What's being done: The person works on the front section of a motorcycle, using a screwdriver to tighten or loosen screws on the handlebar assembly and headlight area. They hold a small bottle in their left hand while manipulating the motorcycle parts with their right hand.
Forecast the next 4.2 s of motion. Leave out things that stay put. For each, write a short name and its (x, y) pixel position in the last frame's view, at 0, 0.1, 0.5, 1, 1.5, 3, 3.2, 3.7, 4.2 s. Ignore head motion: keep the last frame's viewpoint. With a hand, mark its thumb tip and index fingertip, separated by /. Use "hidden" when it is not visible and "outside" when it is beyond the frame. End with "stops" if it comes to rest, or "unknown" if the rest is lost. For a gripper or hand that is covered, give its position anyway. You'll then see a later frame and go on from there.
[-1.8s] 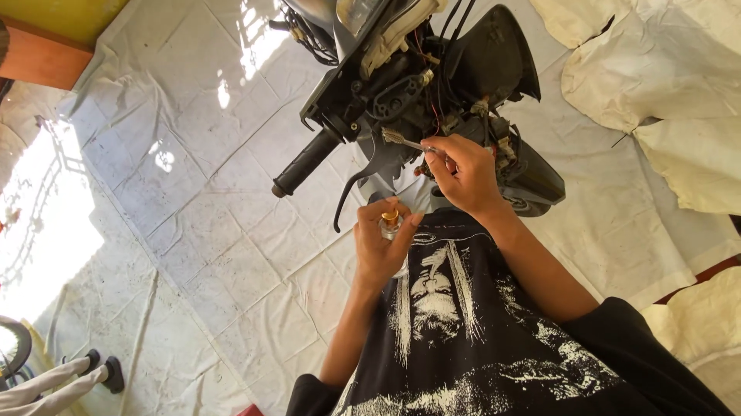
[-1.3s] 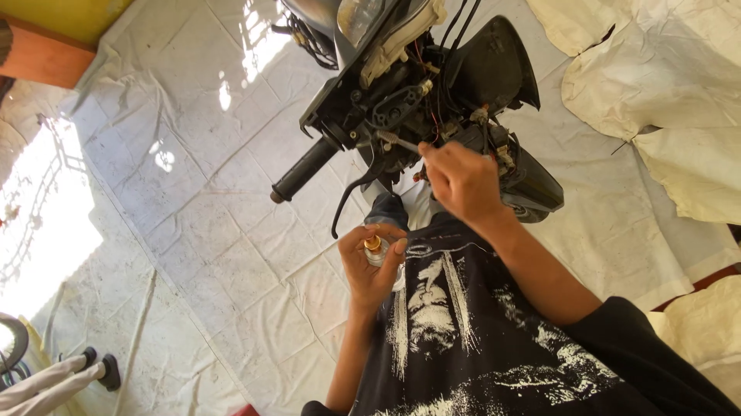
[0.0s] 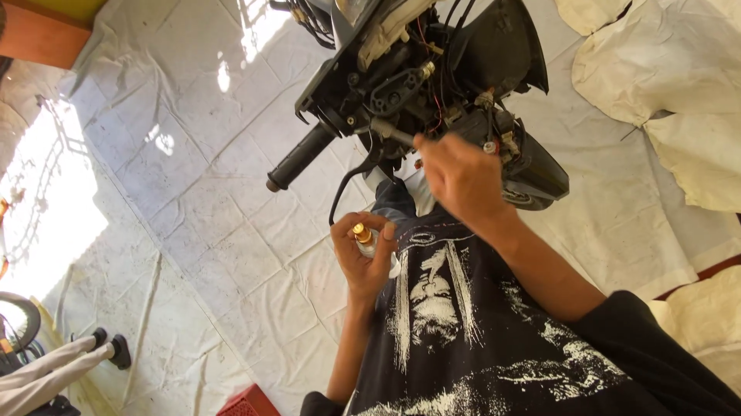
clear spray bottle with gold nozzle: (366, 240) (368, 241) (371, 242) (377, 244) (380, 244) (372, 246) (354, 241) (319, 242) (308, 232)
clear-handled toothbrush: (412, 141) (398, 173) (410, 149) (413, 162) (417, 143) (406, 140) (381, 159) (363, 143) (383, 124)
left hand: (390, 226)/(367, 217) (393, 226)/(369, 218) (394, 227)/(376, 221) (402, 230)/(386, 223) (407, 233)/(390, 225) (398, 229)/(381, 223) (379, 226)/(364, 221) (341, 241)/(332, 226) (330, 232)/(322, 215)
right hand: (425, 152)/(421, 154) (416, 177)/(407, 176) (434, 156)/(421, 153) (428, 166)/(420, 174) (420, 149)/(424, 163) (425, 144)/(414, 145) (403, 164)/(389, 162) (386, 150)/(366, 143) (407, 136)/(397, 127)

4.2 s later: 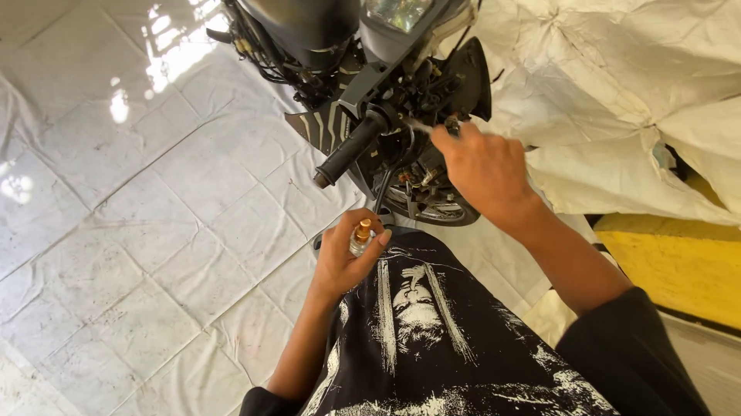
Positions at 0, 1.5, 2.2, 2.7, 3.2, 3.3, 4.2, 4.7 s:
clear spray bottle with gold nozzle: (361, 237) (364, 234) (359, 237) (359, 238) (357, 251) (359, 247) (362, 250) (359, 253)
clear-handled toothbrush: (431, 131) (436, 133) (409, 149) (360, 172) (351, 175) (345, 188) (339, 189) (351, 181)
left hand: (386, 235)/(377, 217) (393, 231)/(381, 219) (380, 227)/(368, 215) (380, 229)/(366, 216) (371, 238)/(356, 227) (372, 235)/(357, 225) (368, 235)/(353, 223) (363, 237)/(346, 225)
right hand: (457, 139)/(443, 134) (449, 143)/(440, 136) (412, 158)/(406, 149) (365, 186)/(349, 186) (352, 184)/(335, 196) (346, 195)/(332, 208) (344, 197)/(324, 213) (357, 189)/(345, 189)

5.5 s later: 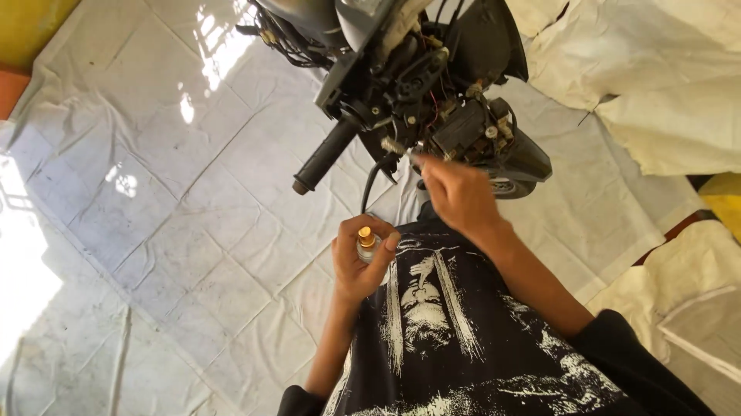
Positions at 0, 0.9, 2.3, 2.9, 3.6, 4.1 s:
clear-handled toothbrush: (411, 155) (434, 135) (428, 155) (425, 154) (431, 158) (439, 154)
left hand: (399, 234)/(383, 226) (394, 235)/(383, 223) (388, 234)/(372, 224) (375, 237)/(362, 224) (389, 236)/(372, 224) (390, 238)/(376, 227)
right hand: (425, 169)/(414, 162) (446, 148)/(437, 149) (428, 173)/(423, 177) (419, 160)/(410, 169) (436, 175)/(430, 170) (450, 170)/(447, 177)

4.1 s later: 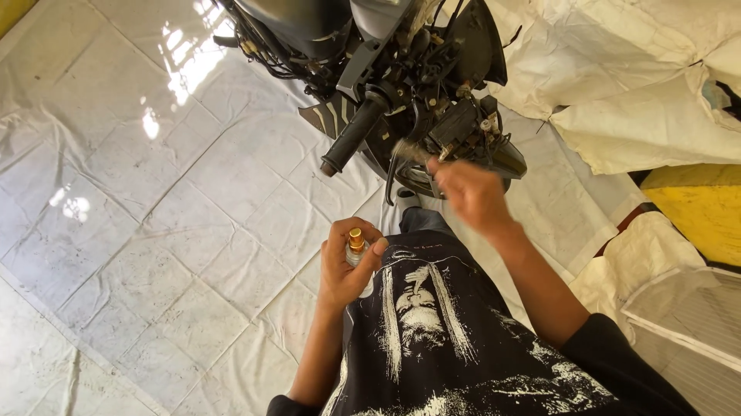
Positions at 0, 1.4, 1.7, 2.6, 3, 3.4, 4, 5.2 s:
clear spray bottle with gold nozzle: (357, 251) (363, 245) (360, 248) (370, 241) (370, 235) (398, 225) (427, 220) (424, 206)
clear-handled toothbrush: (426, 161) (415, 126) (414, 141) (425, 177) (438, 181) (494, 129) (526, 148) (479, 144)
left hand: (385, 240)/(370, 230) (384, 234)/(357, 215) (380, 233)/(348, 216) (396, 224)/(374, 214) (394, 221)/(375, 211) (426, 218)/(403, 197) (456, 222)/(449, 192) (446, 202)/(433, 177)
right hand: (437, 176)/(434, 183) (444, 117)/(436, 121) (442, 121)/(457, 130) (450, 169)/(460, 176) (459, 170)/(467, 173) (516, 127)/(490, 129) (538, 157)/(524, 144) (503, 152)/(488, 144)

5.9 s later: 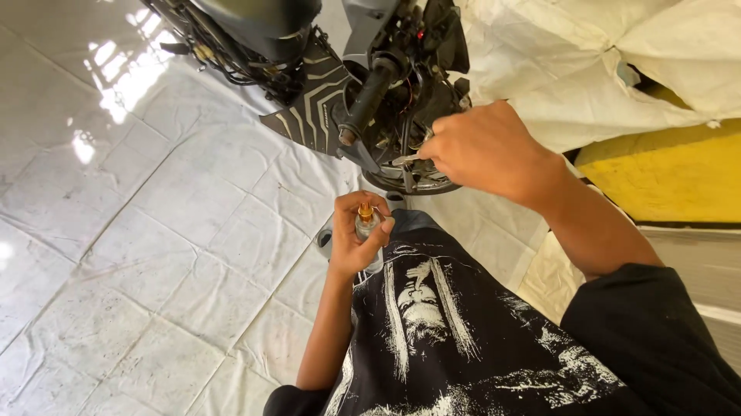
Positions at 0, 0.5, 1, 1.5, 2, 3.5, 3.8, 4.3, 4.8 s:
clear spray bottle with gold nozzle: (367, 225) (355, 238) (362, 257) (393, 239) (407, 231) (414, 217) (412, 212) (412, 213) (381, 208)
clear-handled toothbrush: (420, 156) (419, 112) (377, 170) (399, 129) (390, 155) (392, 171) (382, 164) (387, 135) (367, 144)
left hand: (391, 221)/(372, 198) (368, 223)/(348, 209) (364, 234)/(326, 228) (400, 226)/(351, 216) (395, 227)/(354, 216) (429, 206)/(404, 191) (427, 202)/(404, 187) (425, 200)/(400, 186) (402, 197)/(373, 180)
right hand: (445, 150)/(452, 160) (436, 100)/(453, 120) (396, 165)/(409, 173) (420, 120)/(419, 132) (407, 147)/(404, 151) (407, 170)/(394, 174) (395, 167)/(383, 168) (409, 142)/(391, 141) (392, 158)/(373, 150)

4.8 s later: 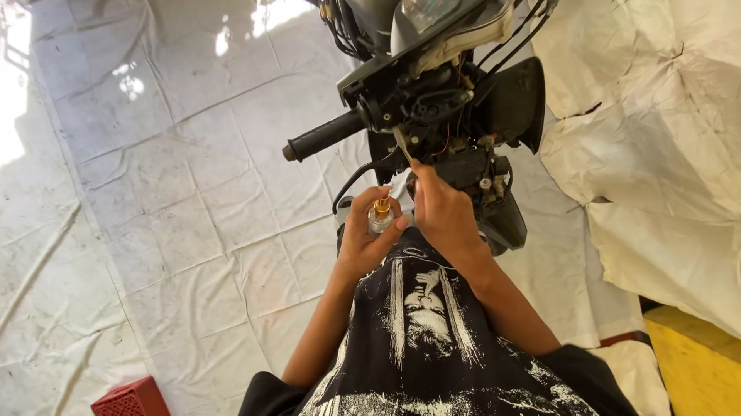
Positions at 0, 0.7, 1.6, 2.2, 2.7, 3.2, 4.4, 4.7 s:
clear spray bottle with gold nozzle: (381, 216) (378, 228) (396, 240) (385, 239) (385, 237) (384, 231) (384, 193) (391, 204)
clear-handled toothbrush: (409, 158) (420, 167) (444, 167) (432, 173) (419, 169) (410, 186) (428, 195) (450, 183)
left hand: (405, 219)/(389, 189) (397, 245)/(395, 205) (408, 260)/(421, 225) (400, 258)/(406, 223) (402, 255)/(407, 221) (405, 247)/(405, 215) (404, 188)/(391, 166) (408, 198)/(396, 180)
right hand: (422, 183)/(411, 166) (439, 195)/(421, 171) (451, 198)/(443, 169) (444, 198)/(432, 175) (433, 195)/(421, 173) (424, 209)/(412, 191) (437, 203)/(424, 195) (466, 188)/(451, 177)

